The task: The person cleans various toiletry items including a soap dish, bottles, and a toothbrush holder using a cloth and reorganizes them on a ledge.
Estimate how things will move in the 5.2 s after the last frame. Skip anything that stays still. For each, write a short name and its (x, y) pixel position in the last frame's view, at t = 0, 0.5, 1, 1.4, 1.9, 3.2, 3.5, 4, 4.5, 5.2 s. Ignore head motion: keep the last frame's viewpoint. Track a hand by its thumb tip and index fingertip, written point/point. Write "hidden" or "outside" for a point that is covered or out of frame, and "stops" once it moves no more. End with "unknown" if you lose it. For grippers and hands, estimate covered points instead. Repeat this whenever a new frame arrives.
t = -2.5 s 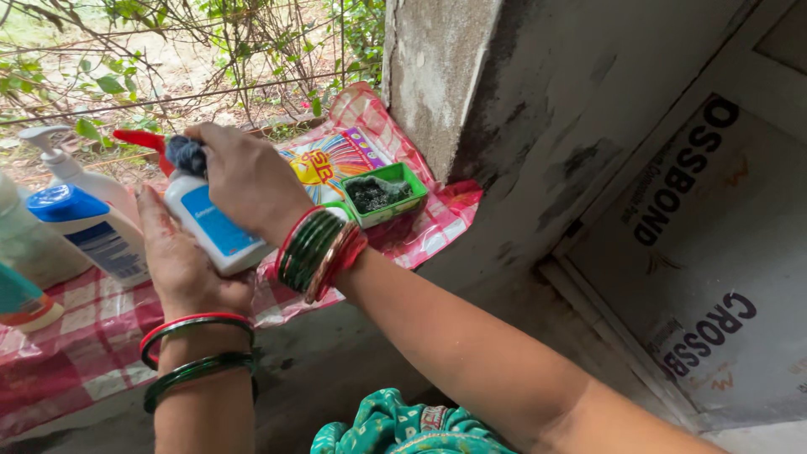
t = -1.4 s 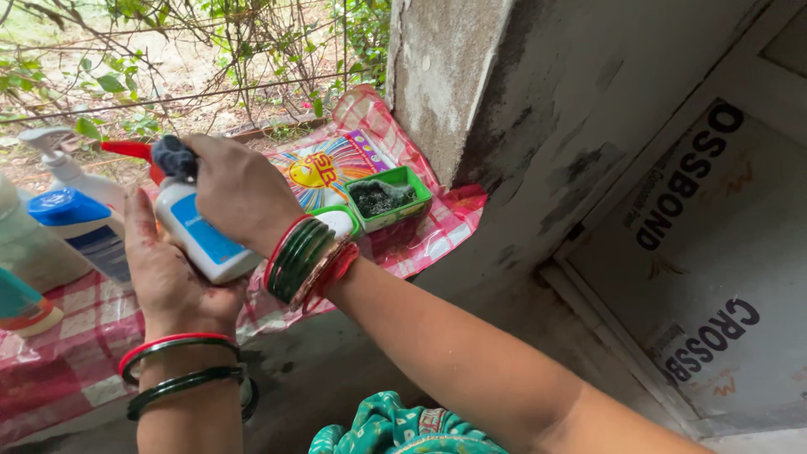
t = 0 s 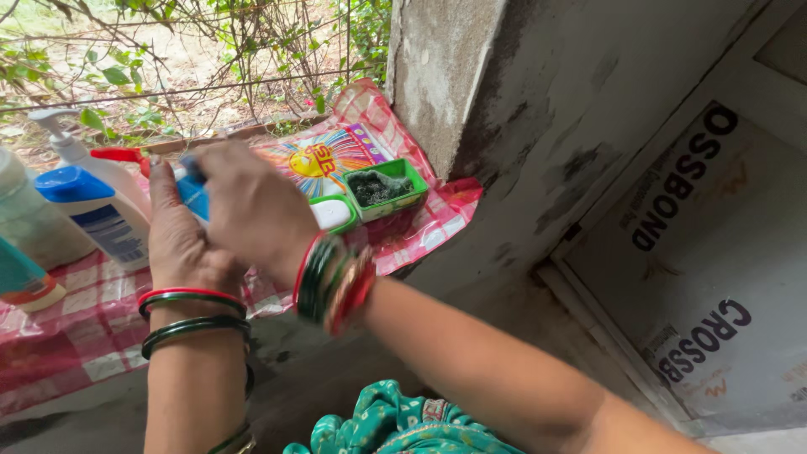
white bottle with red pump: (192, 197) (217, 212) (214, 199) (185, 217) (202, 228) (223, 221) (222, 225) (161, 196) (160, 209) (163, 210)
blue-grey cloth: (193, 168) (191, 143) (202, 126) (178, 182) (168, 142) (216, 171) (220, 146) (154, 167) (165, 208) (117, 241)
left hand: (153, 159)/(194, 157) (160, 174)/(210, 152) (153, 160)/(201, 155) (132, 173)/(173, 175) (131, 176)/(191, 145) (203, 181)/(215, 169) (191, 188)/(222, 187) (138, 177)/(213, 156) (130, 193)/(187, 192) (116, 205)/(152, 181)
right hand: (207, 187)/(200, 166) (206, 143)/(197, 131) (217, 121)/(207, 96) (186, 226)/(191, 176) (140, 189)/(162, 145) (219, 162)/(227, 172) (231, 123)/(236, 131) (159, 209)/(158, 160) (182, 254)/(154, 220) (148, 268)/(123, 231)

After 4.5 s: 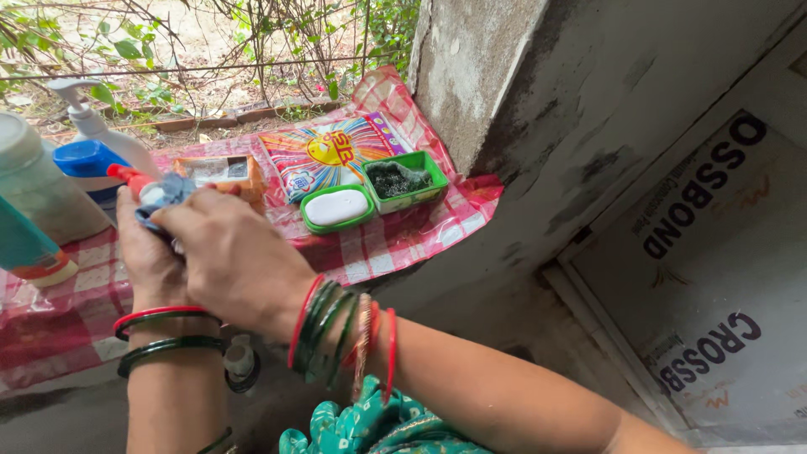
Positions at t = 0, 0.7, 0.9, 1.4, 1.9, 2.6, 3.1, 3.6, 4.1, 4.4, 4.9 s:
white bottle with red pump: (161, 202) (165, 204) (158, 192) (139, 159) (155, 165) (185, 234) (195, 228) (189, 229) (192, 226) (148, 182) (140, 178)
blue-grey cloth: (168, 202) (118, 234) (117, 186) (117, 196) (126, 210) (142, 171) (164, 158) (167, 175) (176, 171) (121, 226) (119, 213)
left hand: (132, 185)/(190, 186) (118, 197)/(154, 174) (133, 193)/(175, 161) (130, 183)/(174, 166) (126, 183)/(175, 166) (123, 192)/(164, 164) (128, 181)/(166, 153) (116, 191)/(165, 164) (113, 193)/(175, 162) (95, 200)/(169, 174) (103, 190)/(147, 167)
right hand: (184, 248)/(156, 213) (149, 263)/(125, 223) (129, 194)/(117, 159) (131, 207)/(129, 184) (149, 218)/(139, 188) (150, 184)/(136, 159) (166, 176)/(163, 142) (171, 186)/(162, 160) (193, 183)/(173, 155) (149, 235)/(129, 212) (149, 224)/(124, 205)

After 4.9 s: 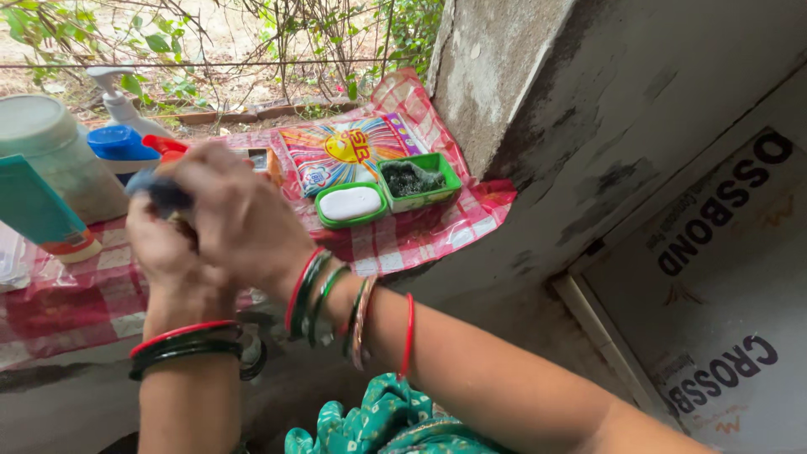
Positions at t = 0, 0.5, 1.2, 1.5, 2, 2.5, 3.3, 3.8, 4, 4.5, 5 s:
white bottle with red pump: (177, 161) (176, 167) (211, 228) (175, 205) (175, 179) (229, 216) (261, 229) (237, 183) (236, 182) (202, 154) (199, 141)
blue-grey cloth: (160, 193) (163, 196) (218, 185) (185, 244) (182, 206) (240, 165) (251, 175) (257, 154) (242, 140) (213, 161) (205, 157)
left hand: (142, 171)/(184, 151) (145, 172)/(181, 160) (162, 177)/(188, 178) (162, 173)/(195, 172) (160, 171)/(188, 174) (190, 162)/(204, 161) (218, 176)/(255, 169) (189, 124)/(243, 141) (190, 135)/(239, 127) (174, 143)/(211, 141) (178, 147)/(209, 141)
right hand: (187, 206)/(164, 185) (187, 211)/(167, 186) (242, 193)/(229, 172) (219, 241)/(195, 220) (210, 230)/(188, 194) (255, 176)/(252, 158) (260, 170)/(259, 157) (269, 177)/(264, 153) (264, 151)/(248, 125) (227, 191)/(206, 181) (214, 177)/(209, 165)

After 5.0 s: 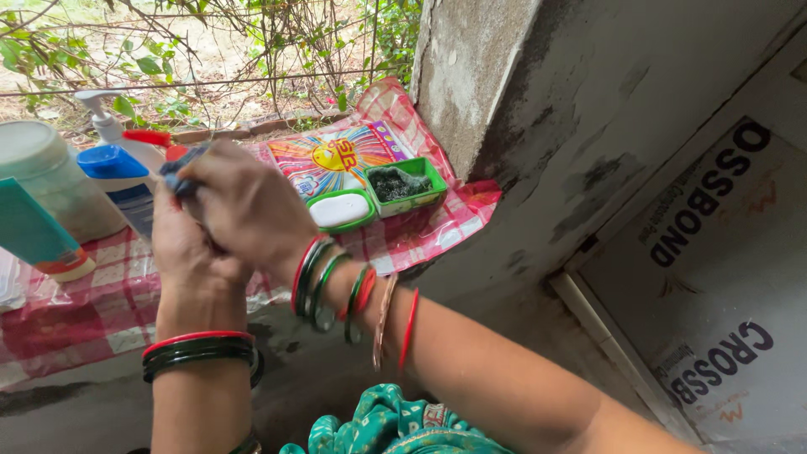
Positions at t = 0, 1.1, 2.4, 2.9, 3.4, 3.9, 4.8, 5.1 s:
white bottle with red pump: (177, 158) (180, 206) (213, 221) (219, 189) (214, 209) (218, 216) (191, 206) (214, 197)
blue-grey cloth: (182, 174) (201, 210) (199, 172) (212, 142) (207, 168) (204, 168) (170, 166) (205, 153)
left hand: (155, 165)/(187, 157) (145, 198)/(186, 183) (162, 196)/(203, 182) (243, 189)/(248, 180) (237, 217)/(221, 181) (240, 222)/(220, 178) (196, 194)/(216, 184) (213, 192)/(228, 189)
right hand: (191, 193)/(186, 181) (221, 256)/(202, 244) (219, 175)/(207, 160) (222, 133)/(213, 117) (210, 156)/(206, 149) (207, 154)/(196, 147) (212, 199)/(183, 176) (235, 155)/(203, 133)

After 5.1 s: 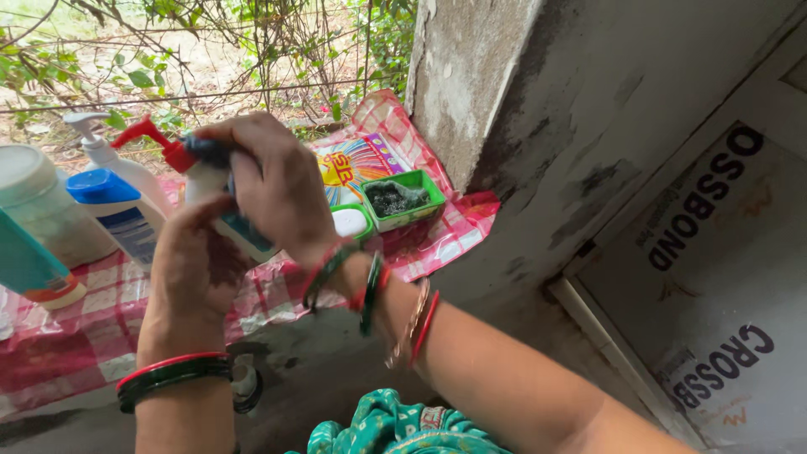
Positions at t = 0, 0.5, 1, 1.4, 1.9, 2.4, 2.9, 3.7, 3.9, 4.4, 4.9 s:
white bottle with red pump: (218, 195) (201, 193) (194, 189) (205, 228) (211, 219) (212, 232) (178, 209) (178, 225) (155, 228) (192, 207) (154, 177)
blue-grey cloth: (209, 151) (207, 229) (187, 220) (186, 203) (176, 171) (143, 174) (213, 242) (169, 199) (138, 205) (134, 143) (145, 213)
left hand: (217, 190)/(232, 188) (164, 177)/(193, 164) (165, 185)/(202, 180) (156, 180)/(179, 180) (146, 193)/(203, 157) (137, 198)/(185, 160) (140, 209)/(175, 190) (125, 213)/(148, 187) (107, 193)/(132, 169) (139, 155)/(169, 129) (111, 168)/(144, 160)
right hand: (239, 153)/(207, 131) (235, 227)/(204, 211) (212, 226)/(189, 218) (210, 213)/(184, 195) (197, 171)/(176, 155) (153, 173)/(144, 165) (239, 252)/(207, 235) (185, 178)/(159, 176) (154, 196)/(151, 189) (146, 147)/(132, 128) (162, 219)/(147, 204)

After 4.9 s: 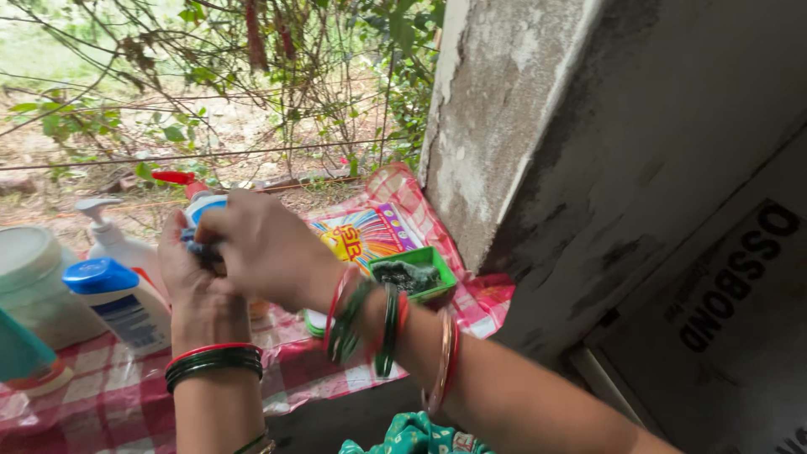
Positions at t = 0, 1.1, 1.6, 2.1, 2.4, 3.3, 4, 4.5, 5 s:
white bottle with red pump: (208, 212) (208, 203) (226, 230) (249, 233) (221, 203) (239, 223) (237, 227) (209, 193) (200, 195)
blue-grey cloth: (202, 247) (201, 212) (212, 207) (225, 191) (209, 220) (203, 175) (218, 166) (207, 190) (191, 221)
left hand: (173, 203)/(202, 197) (205, 198)/(235, 192) (210, 197)/(234, 191) (209, 197)/(237, 185) (197, 203)/(237, 198) (182, 190)/(213, 167) (188, 198)/(207, 175) (203, 192)/(236, 178) (208, 214)/(238, 197)
right hand: (215, 253)/(205, 239) (220, 248)/(212, 233) (224, 219)/(217, 203) (241, 188)/(230, 180) (225, 231)/(214, 206) (217, 170)/(212, 160) (224, 165)/(229, 168) (219, 196)/(222, 185) (206, 238)/(204, 213)

